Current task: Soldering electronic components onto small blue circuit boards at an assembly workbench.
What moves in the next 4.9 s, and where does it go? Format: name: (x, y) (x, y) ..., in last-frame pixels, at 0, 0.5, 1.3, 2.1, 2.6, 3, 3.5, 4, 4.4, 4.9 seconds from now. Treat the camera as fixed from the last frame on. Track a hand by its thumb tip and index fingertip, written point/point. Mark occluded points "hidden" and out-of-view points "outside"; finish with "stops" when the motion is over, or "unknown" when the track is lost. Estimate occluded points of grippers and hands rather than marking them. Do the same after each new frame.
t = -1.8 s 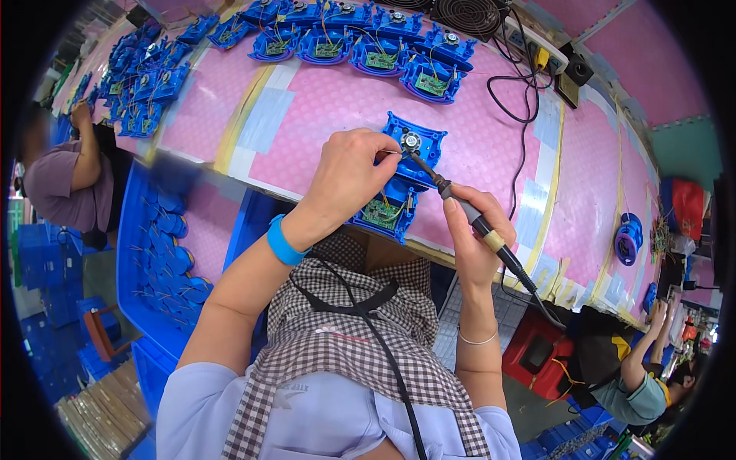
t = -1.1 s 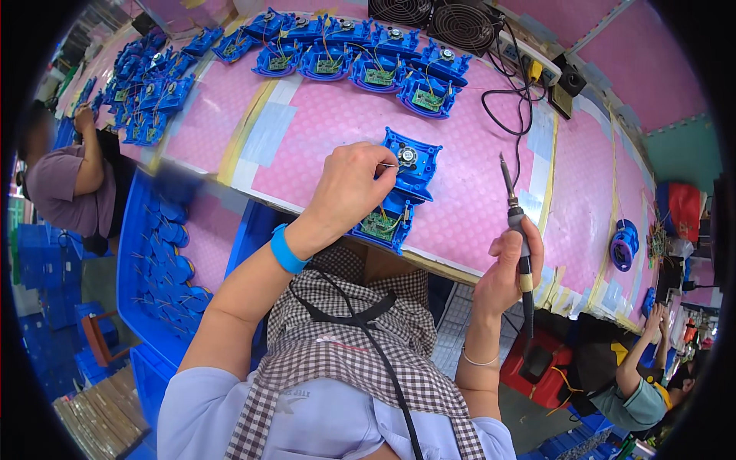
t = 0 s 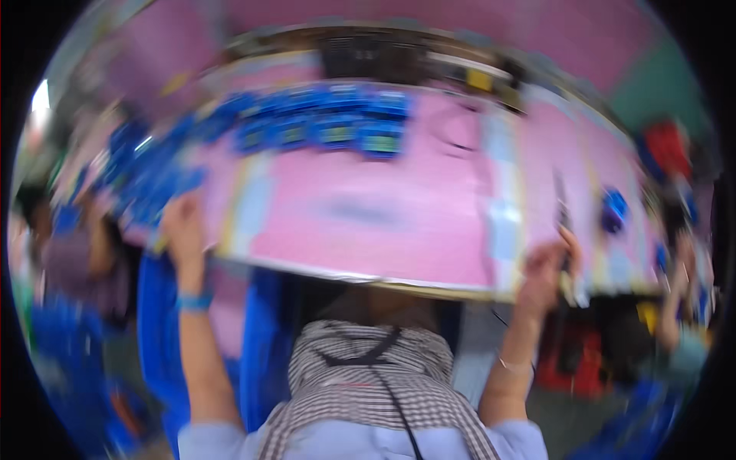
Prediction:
soldering iron: (565, 236) (555, 230) (540, 221) (502, 202) (457, 231) (466, 237) (494, 249) (468, 261) (465, 262) (461, 266)
blue shell with circuit board: (155, 207) (167, 221) stops
blue shell with speaker: hidden hidden hidden (432, 183) (406, 209) (409, 212) stops
blue shell with circuit board: (613, 209) (613, 209) (480, 217) (404, 249) (394, 271) (401, 272) (395, 265) stops
left hand: (198, 195)/(196, 194) (212, 186)/(228, 188) (207, 127)/(207, 131) (383, 231)/(357, 239) (377, 275)/(352, 290) (385, 260)/(356, 268) (339, 225)/(338, 223) (388, 216)/(388, 210) (391, 217)/(389, 212) (394, 213)/(395, 209)
right hand: (564, 242)/(561, 229) (620, 235)/(633, 227) (508, 232)/(524, 223) (473, 192)/(483, 190) (443, 241)/(444, 235) (446, 246)/(453, 241) (473, 258)/(478, 240) (456, 256)/(458, 244) (458, 256)/(456, 244) (449, 261)/(452, 250)

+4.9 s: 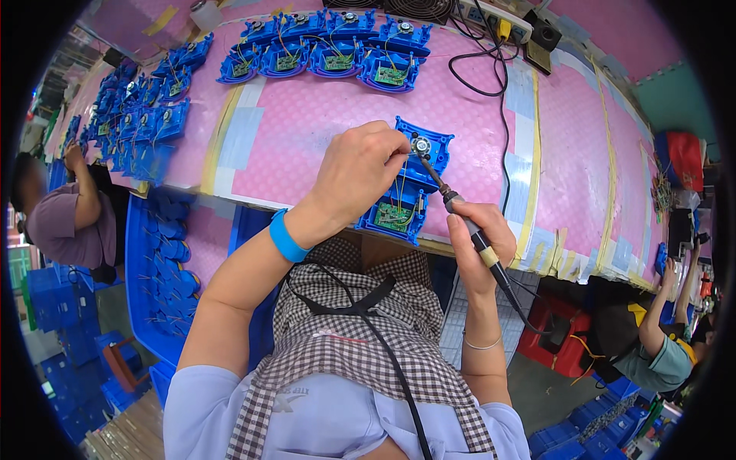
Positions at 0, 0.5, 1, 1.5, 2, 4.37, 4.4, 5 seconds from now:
soldering iron: (468, 224) (491, 221) (490, 221) (504, 223) (493, 222) stops
left hand: (400, 156)/(401, 151) (413, 158)/(417, 155) (416, 158)/(421, 155) (388, 149)/(381, 135) (419, 160)/(413, 155) (404, 160)/(403, 153) stops
right hand: (456, 217)/(460, 205) (476, 209)/(479, 200) (475, 210)/(478, 201) (488, 209)/(487, 202) (478, 209)/(479, 200) stops

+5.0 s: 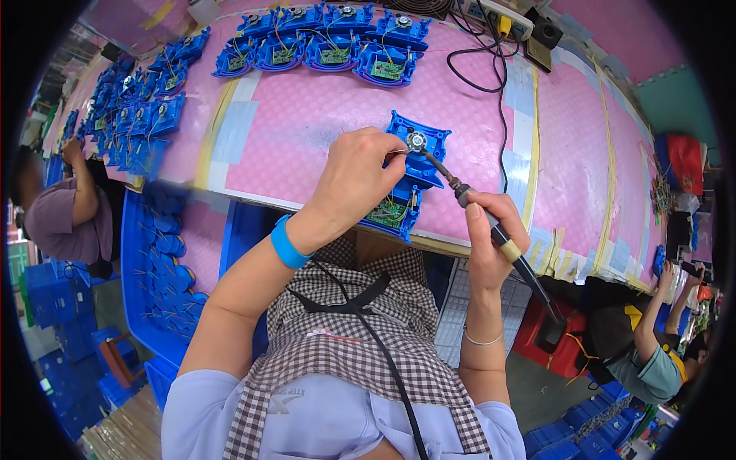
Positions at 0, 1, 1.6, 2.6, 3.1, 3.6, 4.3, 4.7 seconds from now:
soldering iron: (486, 219) (521, 210) (504, 180) (444, 190) (432, 155) (417, 161) (440, 171) (440, 175)
blue shell with speaker: (417, 147) (417, 147) (187, 114) (194, 108) stops
blue shell with circuit board: (391, 210) (378, 202) (183, 157) (178, 159) stops
blue shell with circuit board: hidden hidden hidden (185, 248) (335, 164) (348, 162) (345, 199) (332, 193)
left hand: (397, 156)/(399, 149) (420, 194)/(406, 184) (172, 133)/(168, 134) (182, 244)/(168, 245) (324, 198)/(306, 157) (368, 107)/(358, 112) (337, 200)/(312, 205) (314, 165)/(300, 159)
right hand: (469, 205)/(470, 195) (521, 206)/(520, 189) (505, 177)/(499, 159) (434, 180)/(432, 169) (389, 163)/(411, 150) (371, 185)/(404, 174) (401, 167)/(420, 178) (410, 177)/(421, 171)

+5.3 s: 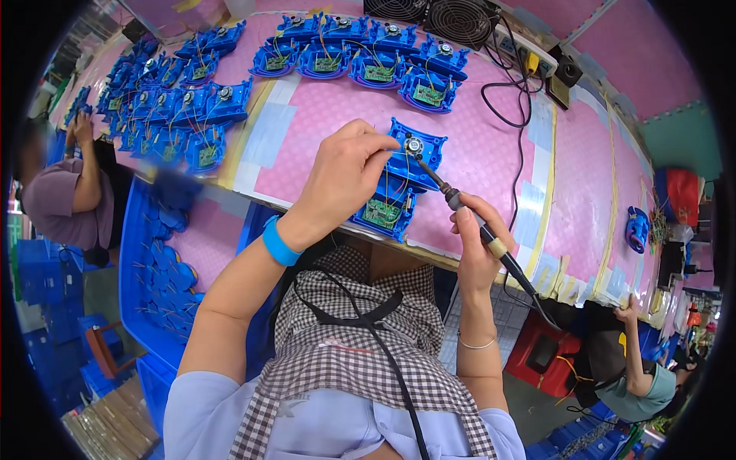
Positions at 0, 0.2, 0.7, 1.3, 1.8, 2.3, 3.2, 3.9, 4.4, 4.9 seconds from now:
soldering iron: (475, 221) (472, 218) (470, 218) (489, 221) (480, 220) (485, 221) hidden (482, 226) (496, 230) (501, 231)
left hand: (386, 154)/(392, 145) (391, 152)/(394, 144) (395, 151)/(394, 145) (404, 160)/(407, 156) (415, 155)/(413, 159) (374, 141)/(365, 136) (412, 167)/(410, 162) stops

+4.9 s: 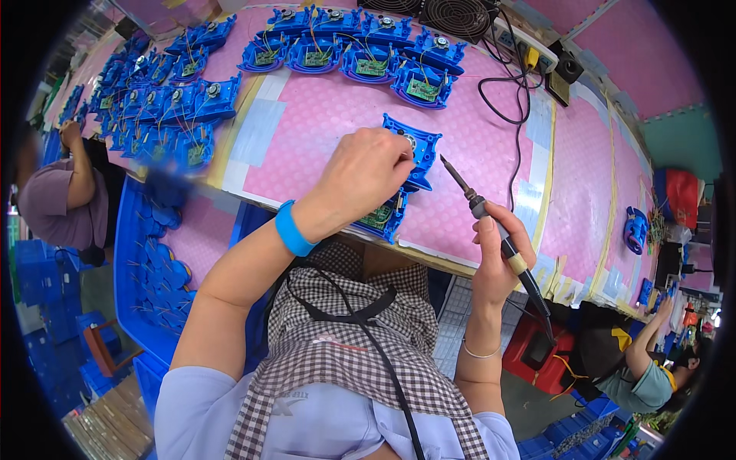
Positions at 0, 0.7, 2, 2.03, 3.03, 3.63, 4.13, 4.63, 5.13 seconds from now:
soldering iron: (497, 232) (469, 223) (501, 232) (504, 233) (553, 235) (501, 184) (509, 176) (470, 159) (446, 188)
blue shell with speaker: (415, 147) (415, 147) (415, 147) (415, 147) (232, 5) hidden hidden hidden (215, 34)
blue shell with circuit board: (382, 215) (382, 215) (382, 215) (382, 215) (214, 48) hidden hidden hidden (224, 63)
blue shell with circuit board: hidden hidden hidden hidden hidden (190, 325) (212, 299) (395, 145) (386, 180)
left hand: (405, 164)/(399, 159) (389, 152)/(386, 146) (389, 155)/(389, 154) (389, 155)/(389, 154) (233, 26)/(233, 25) (105, 268)/(121, 269) (216, 294)/(201, 296) (381, 176)/(354, 148) (393, 117)/(377, 126)
right hand: (484, 219)/(488, 205) (453, 210)/(457, 195) (493, 222)/(496, 203) (498, 223)/(501, 204) (559, 230)/(556, 212) (505, 171)/(492, 154) (512, 176)/(504, 158) (437, 151)/(446, 136) (397, 206)/(425, 198)

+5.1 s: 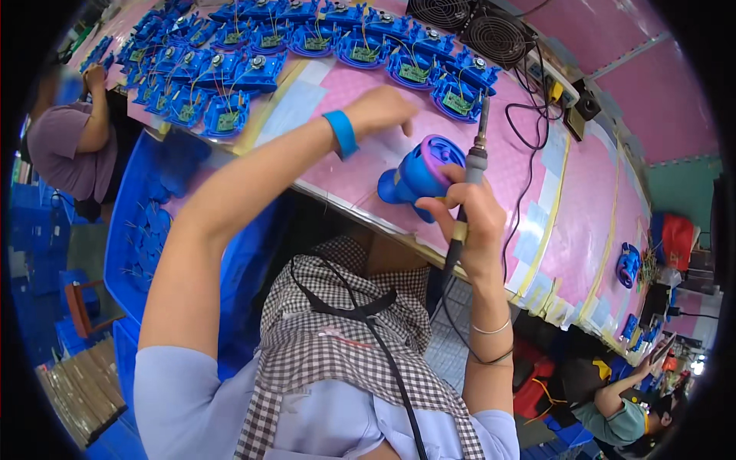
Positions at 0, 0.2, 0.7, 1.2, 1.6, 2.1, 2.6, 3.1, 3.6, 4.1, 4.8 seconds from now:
soldering iron: (469, 193) (455, 194) (422, 214) (465, 180) (512, 230) (474, 228) (469, 226) (484, 228) (481, 225) (490, 228) (487, 230)
blue shell with speaker: (442, 153) (435, 157) (411, 125) (414, 141) (434, 144) stops
blue shell with circuit board: (414, 178) (410, 177) (398, 196) (392, 201) (396, 197) stops
left hand: (427, 123)/(408, 129) (431, 135)/(414, 148) (376, 157)/(354, 169) (377, 198)/(357, 196) (346, 101)/(371, 104) (396, 143)/(403, 139) (402, 146)/(408, 143) (417, 153)/(420, 152) (423, 154)/(426, 152) (391, 138)/(377, 133) (421, 166)/(417, 160)
right hand: (421, 203)/(451, 199) (415, 200)/(439, 201) (388, 220)/(404, 227) (443, 176)/(452, 184) (503, 228)/(508, 206) (460, 214)/(463, 199) (456, 211)/(460, 197) (474, 212)/(475, 203) (469, 211)/(471, 200) (478, 213)/(481, 202) (472, 215)/(476, 205)

